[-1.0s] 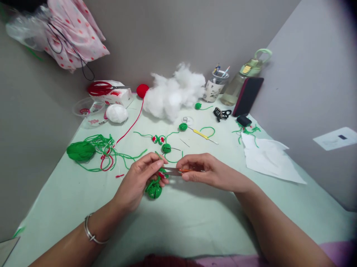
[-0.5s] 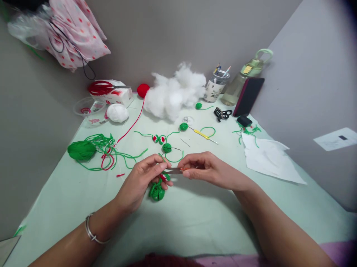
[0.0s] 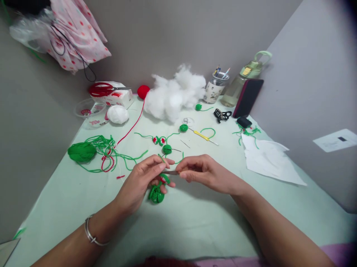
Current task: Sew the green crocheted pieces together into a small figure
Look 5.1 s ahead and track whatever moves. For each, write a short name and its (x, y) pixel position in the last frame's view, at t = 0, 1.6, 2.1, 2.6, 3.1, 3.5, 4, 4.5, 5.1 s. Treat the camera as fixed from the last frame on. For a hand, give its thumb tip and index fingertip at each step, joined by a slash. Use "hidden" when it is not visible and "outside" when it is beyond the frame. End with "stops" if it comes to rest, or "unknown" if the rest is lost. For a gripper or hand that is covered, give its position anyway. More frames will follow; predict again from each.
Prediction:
green crocheted figure with round lobes: (158, 189) (141, 204) stops
orange-handled thread snips: (177, 173) (189, 165) stops
small green, red and white crocheted piece: (156, 140) (156, 140) (156, 140) (157, 138) (155, 140) (168, 144) hidden hidden (168, 150)
left hand: (168, 163)/(165, 171) (184, 206)/(188, 190) (147, 149)/(153, 145) (156, 141)/(162, 139) (151, 135)/(151, 136) (168, 141)/(166, 144) (170, 159)/(171, 170) (186, 166)/(185, 163) (159, 141)/(160, 150)
right hand: (179, 174)/(177, 177) (189, 155)/(184, 152) (180, 159)/(184, 158) (181, 153)/(180, 152) (184, 153)/(183, 152) (183, 154)/(183, 157) (195, 148)/(194, 152) (192, 151)/(189, 154) (179, 160)/(177, 163)

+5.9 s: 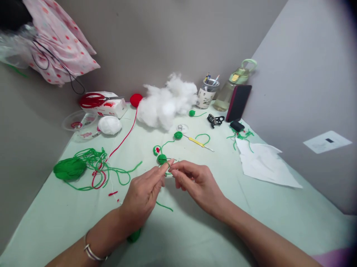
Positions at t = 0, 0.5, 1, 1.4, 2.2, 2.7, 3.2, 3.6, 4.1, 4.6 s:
left hand: (161, 177)/(176, 163) (162, 179)/(176, 160) (161, 178)/(176, 159) (160, 178)/(175, 160) (161, 179)/(175, 160) (160, 179)/(175, 161) (164, 178)/(173, 164) (162, 176)/(171, 164) (161, 175)/(170, 165) (161, 175)/(168, 170)

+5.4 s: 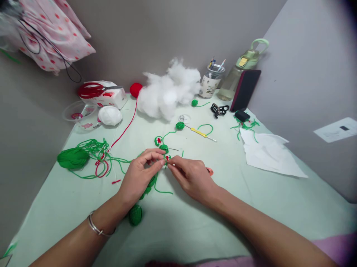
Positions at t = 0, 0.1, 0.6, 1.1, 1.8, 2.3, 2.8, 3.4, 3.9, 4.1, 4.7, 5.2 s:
green crocheted figure with round lobes: (140, 203) (140, 203) (140, 203) (140, 203) (140, 203) (140, 203) (136, 200) (148, 182) (155, 173) stops
small green, red and white crocheted piece: (168, 158) (168, 158) (164, 159) (165, 162) hidden hidden (177, 166) (173, 172) (169, 166) (170, 165) (169, 162) (168, 160)
silver sewing needle: hidden hidden hidden hidden hidden hidden (177, 145) hidden hidden hidden (180, 139) (182, 138)
left hand: (164, 159)/(164, 164) (164, 160)/(164, 165) (159, 163)/(155, 166) (163, 162)/(162, 166) (170, 171)/(168, 174) (171, 169)/(174, 172) (148, 192)/(152, 182) (162, 167)/(167, 156) (162, 162)/(162, 171) (162, 162)/(163, 176) (161, 162)/(164, 170) (160, 161)/(164, 167)
right hand: (172, 166)/(168, 169) (172, 165)/(169, 169) (175, 163)/(169, 162) (172, 162)/(168, 165) (177, 156)/(180, 159) (172, 164)/(173, 168) (180, 149)/(180, 155) (172, 161)/(165, 156) (172, 160)/(173, 154) (174, 158)/(176, 151) stops

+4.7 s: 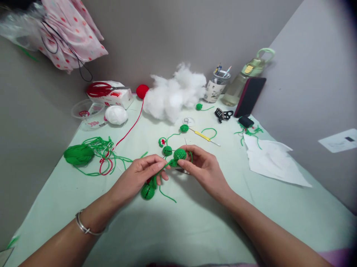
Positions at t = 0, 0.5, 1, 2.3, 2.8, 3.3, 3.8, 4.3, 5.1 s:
green crocheted figure with round lobes: (162, 171) (163, 172) (161, 171) (160, 175) (163, 179) stops
silver sewing needle: (185, 141) (187, 140) (190, 140) (189, 142) (179, 164) hidden hidden hidden hidden
left hand: (166, 163)/(168, 170) (165, 162)/(168, 168) (166, 160)/(170, 175) (167, 165)/(169, 169) (171, 169)/(172, 174) stops
right hand: (178, 161)/(178, 154) (179, 162)/(179, 152) (179, 164)/(180, 152) (191, 150)/(188, 147) (180, 163)/(180, 164) (175, 167)/(174, 169) (175, 167)/(174, 168) (178, 164)/(179, 166) (174, 169)/(174, 169)

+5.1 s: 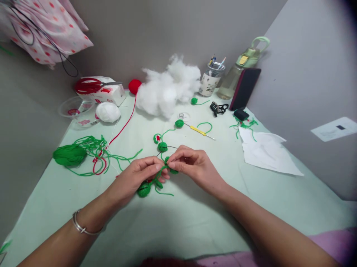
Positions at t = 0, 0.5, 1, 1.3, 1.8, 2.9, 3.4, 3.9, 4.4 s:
green crocheted figure with round lobes: (158, 177) (157, 178) (156, 179) (156, 180) (156, 179) (156, 189) (158, 181) (155, 180) (151, 180)
small green, red and white crocheted piece: (167, 160) (167, 160) (165, 160) (166, 161) (170, 177) (164, 189) (167, 165) (162, 161) (152, 164)
silver sewing needle: hidden hidden hidden hidden hidden (181, 147) (176, 154) (167, 157) (168, 154)
left hand: (164, 165)/(168, 172) (166, 166)/(165, 175) (164, 166)/(158, 172) (166, 166)/(161, 173) (165, 166)/(163, 169) (170, 175)/(167, 178) (165, 164)/(169, 161) (161, 157)/(162, 162) (164, 167)/(159, 165)
right hand: (168, 165)/(168, 165) (169, 167)/(166, 170) (169, 163)/(172, 167) (169, 161)/(169, 165) (167, 166)/(167, 168) (180, 147)/(180, 151) (179, 150)/(181, 153) (171, 160)/(169, 159) (173, 158)/(171, 159)

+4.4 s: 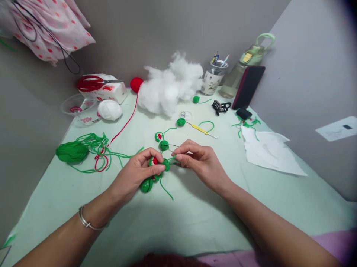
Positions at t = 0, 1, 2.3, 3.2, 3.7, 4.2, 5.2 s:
green crocheted figure with round lobes: (153, 178) (153, 175) (157, 174) (156, 173) (157, 175) (163, 173) (169, 183)
small green, red and white crocheted piece: (153, 162) (159, 155) (160, 156) (159, 157) (158, 158) (158, 160) (169, 167)
silver sewing needle: (170, 152) (167, 157) (168, 160) (166, 160) (164, 159) (165, 161) hidden
left hand: (166, 165)/(161, 163) (160, 154)/(156, 152) (163, 158)/(160, 154) (163, 158)/(159, 155) (164, 161)/(157, 157) (163, 164)/(158, 159) (173, 169)/(171, 168)
right hand: (176, 156)/(174, 157) (177, 160)/(171, 163) (174, 161)/(169, 165) (174, 164)/(168, 166) (168, 164)/(169, 165) (171, 163)/(168, 167) (169, 164)/(172, 168)

